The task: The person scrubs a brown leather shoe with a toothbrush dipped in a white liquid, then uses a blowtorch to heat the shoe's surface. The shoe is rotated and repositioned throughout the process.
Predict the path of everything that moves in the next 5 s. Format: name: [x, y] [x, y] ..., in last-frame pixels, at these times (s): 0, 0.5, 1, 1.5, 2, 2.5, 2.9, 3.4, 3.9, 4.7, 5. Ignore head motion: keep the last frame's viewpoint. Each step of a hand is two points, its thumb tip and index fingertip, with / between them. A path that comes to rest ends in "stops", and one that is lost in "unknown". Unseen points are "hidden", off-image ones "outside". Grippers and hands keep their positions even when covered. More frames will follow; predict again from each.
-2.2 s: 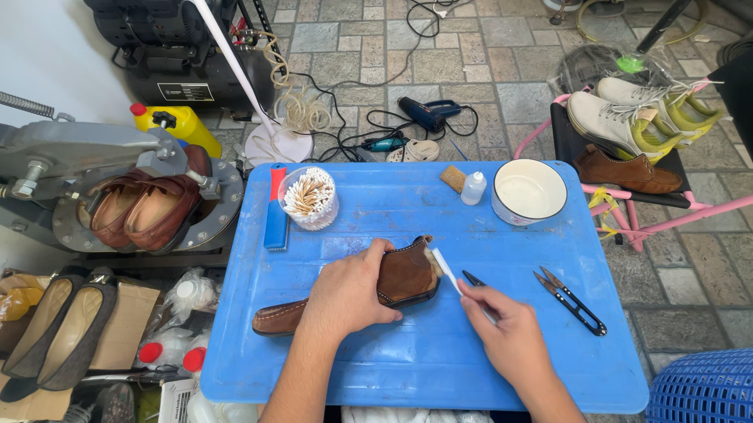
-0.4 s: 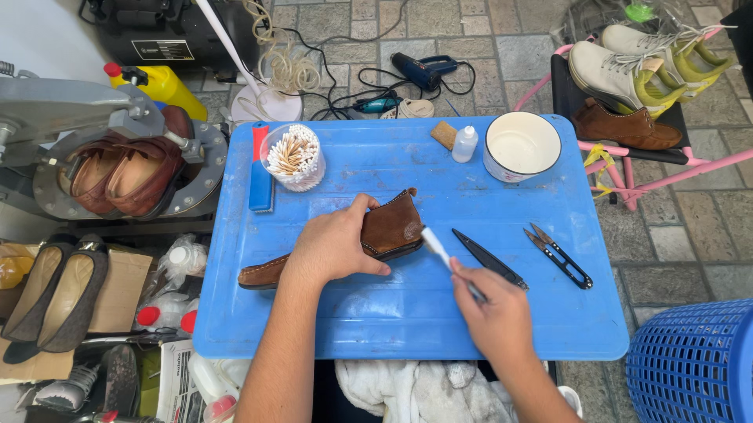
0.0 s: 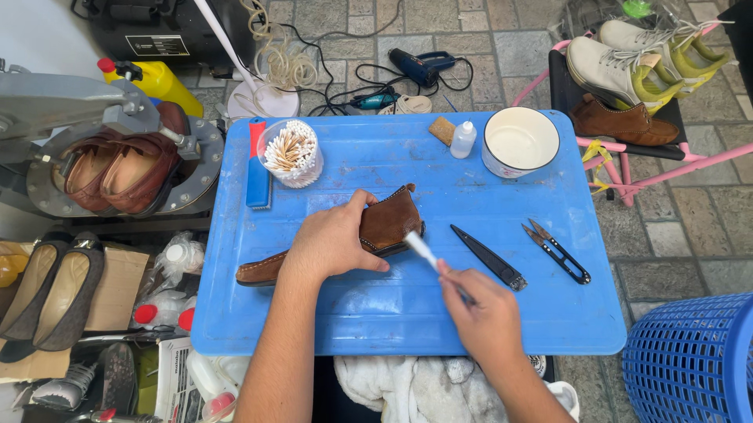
white toothbrush: [439, 267] [428, 267] [407, 266] [422, 262] [518, 192] [550, 141] [449, 242] [431, 255] [431, 212] [428, 216] [426, 238]
left hand: [383, 275]/[369, 203] [383, 274]/[368, 202] [382, 273]/[369, 204] [378, 275]/[367, 205] [381, 275]/[368, 205] [384, 277]/[369, 206] [382, 273]/[364, 207] [382, 275]/[363, 209] [383, 273]/[364, 209] [383, 270]/[363, 212] [388, 259]/[369, 200]
right hand: [443, 280]/[443, 266] [436, 281]/[433, 265] [419, 282]/[416, 268] [424, 278]/[421, 265] [525, 207]/[524, 191] [552, 146]/[546, 137] [458, 258]/[452, 240] [434, 272]/[433, 253] [436, 227]/[434, 210] [431, 234]/[428, 215] [432, 259]/[430, 238]

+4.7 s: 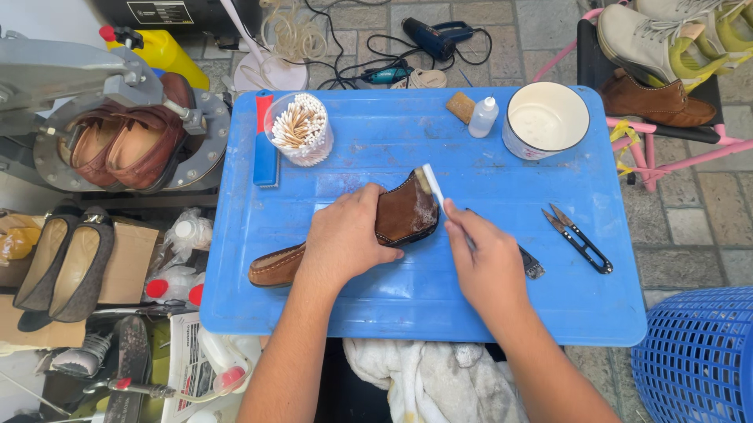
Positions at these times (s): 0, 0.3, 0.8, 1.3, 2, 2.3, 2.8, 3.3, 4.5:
brown leather shoe: [353, 235] [357, 235] [356, 249] [354, 256] [373, 239] [365, 234] [374, 232] [377, 233] [379, 243]
white toothbrush: [446, 206] [443, 228] [560, 145] [559, 148] [443, 209] [441, 214] [443, 223] [408, 244] [407, 270]
left hand: [396, 259]/[377, 199] [402, 248]/[384, 186] [391, 276]/[358, 211] [360, 285]/[352, 278] [350, 217]/[357, 226] [380, 243]/[370, 250] [363, 221]/[373, 224] [357, 218]/[374, 212] [367, 229]/[381, 224]
right hand: [448, 225]/[447, 204] [449, 251]/[447, 229] [551, 151]/[558, 139] [560, 142]/[565, 139] [448, 228]/[443, 205] [444, 230]/[443, 207] [441, 246]/[440, 225] [419, 259]/[415, 239] [428, 281]/[411, 258]

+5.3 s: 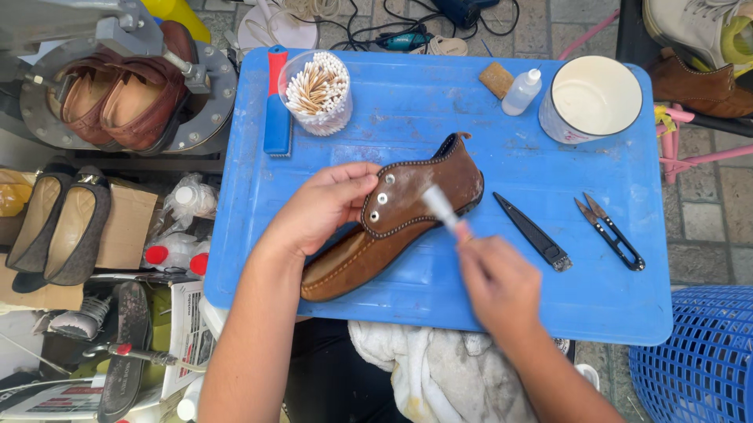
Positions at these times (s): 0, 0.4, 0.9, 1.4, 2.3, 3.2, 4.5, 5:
brown leather shoe: [394, 219] [387, 204] [382, 198] [391, 199] [383, 194] [388, 191] [391, 179] [393, 176]
white toothbrush: [458, 229] [440, 223] [478, 194] [470, 205] [557, 145] [438, 204] [452, 207] [446, 215]
left hand: [372, 175]/[388, 174] [364, 154]/[380, 154] [356, 146]/[373, 144] [356, 257]/[321, 201] [343, 254]/[307, 225] [350, 256]/[317, 227] [360, 250]/[337, 225] [360, 251]/[340, 225]
right hand: [465, 244]/[466, 231] [446, 246]/[444, 228] [476, 220]/[476, 203] [482, 224]/[484, 209] [562, 172]/[565, 141] [441, 227]/[439, 204] [454, 226]/[454, 209] [449, 234]/[449, 211]

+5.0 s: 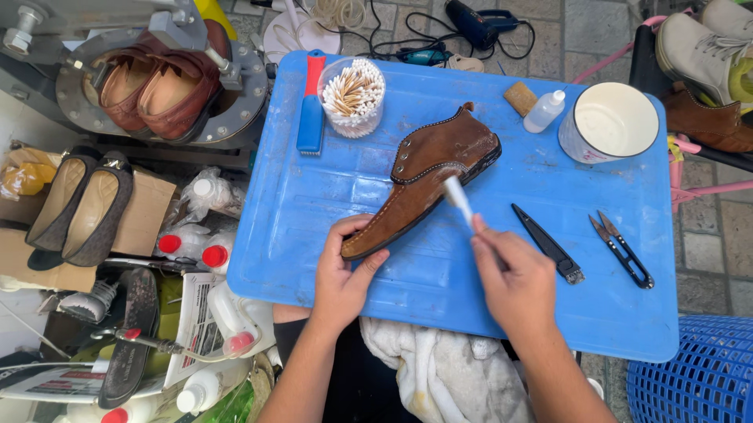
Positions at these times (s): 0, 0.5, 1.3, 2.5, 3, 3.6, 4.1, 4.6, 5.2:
brown leather shoe: [424, 182] [449, 174] [453, 185] [414, 181] [456, 178] [487, 176] [483, 174] [478, 174] [476, 176]
white toothbrush: [473, 222] [464, 262] [460, 274] [634, 137] [661, 164] [562, 291] [563, 285] [564, 287] [549, 295]
left hand: [386, 251]/[368, 225] [406, 248]/[405, 217] [398, 257]/[409, 230] [382, 251]/[372, 224] [479, 252]/[479, 230] [538, 250]/[536, 231] [533, 247]/[532, 230] [532, 248]/[525, 235] [528, 250]/[517, 238]
right hand: [475, 240]/[476, 219] [468, 290]/[468, 264] [465, 300]/[464, 271] [634, 142]/[636, 130] [658, 185]/[670, 165] [563, 306]/[569, 285] [563, 295]/[574, 279] [563, 298]/[572, 285] [554, 299]/[562, 290]

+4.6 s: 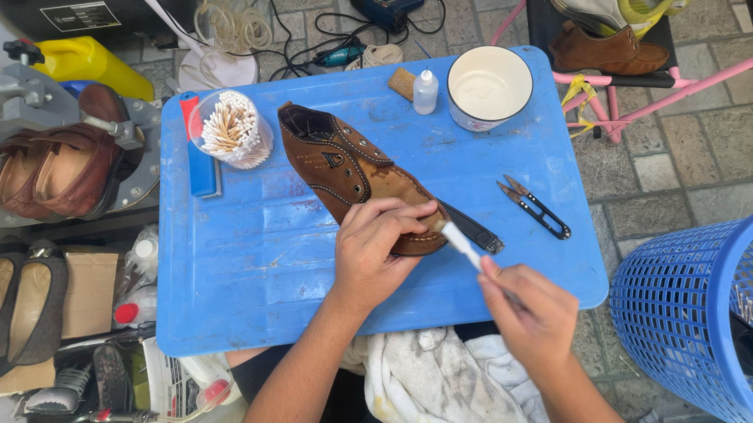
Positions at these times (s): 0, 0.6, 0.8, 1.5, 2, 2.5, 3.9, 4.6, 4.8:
brown leather shoe: [360, 180] [359, 182] [358, 183] [321, 215] [302, 215] [308, 210] [311, 207] [317, 220] [318, 219]
white toothbrush: [481, 266] [469, 277] [481, 260] [392, 294] [334, 287] [349, 243] [354, 247] [402, 213] [355, 274]
left hand: [433, 238]/[418, 228] [431, 241]/[411, 234] [427, 245]/[407, 240] [353, 292]/[301, 296] [302, 295]/[276, 263] [301, 294]/[279, 255] [302, 287]/[279, 246] [294, 302]/[271, 260] [294, 300]/[271, 257]
right hand: [483, 276]/[487, 262] [476, 279]/[479, 269] [479, 272]/[483, 262] [401, 304]/[395, 286] [350, 291]/[356, 288] [352, 264]/[352, 256] [364, 257]/[363, 246] [404, 229]/[405, 217] [369, 281]/[366, 270]

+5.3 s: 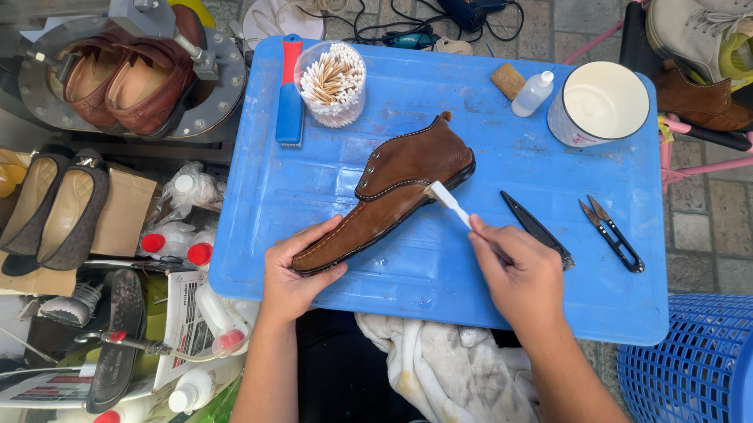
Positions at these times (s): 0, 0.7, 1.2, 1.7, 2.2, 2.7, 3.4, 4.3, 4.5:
brown leather shoe: [391, 194] [394, 197] [398, 186] [403, 196] [410, 199] [410, 200] [407, 194] [409, 205] [409, 205]
white toothbrush: [468, 221] [497, 197] [636, 116] [642, 125] [512, 202] [489, 225] [500, 206] [436, 227] [494, 206]
left hand: [345, 271]/[336, 221] [347, 270]/[345, 228] [366, 244]/[343, 165] [419, 244]/[375, 168] [425, 231]/[388, 153] [421, 227]/[389, 148] [423, 227]/[387, 148] [425, 238]/[389, 157] [425, 239]/[391, 156]
right hand: [470, 241]/[471, 224] [499, 213]/[500, 201] [643, 119]/[644, 113] [633, 130]/[647, 118] [515, 216]/[517, 201] [491, 242]/[493, 229] [504, 225]/[505, 209] [444, 254]/[444, 233] [499, 222]/[502, 211]

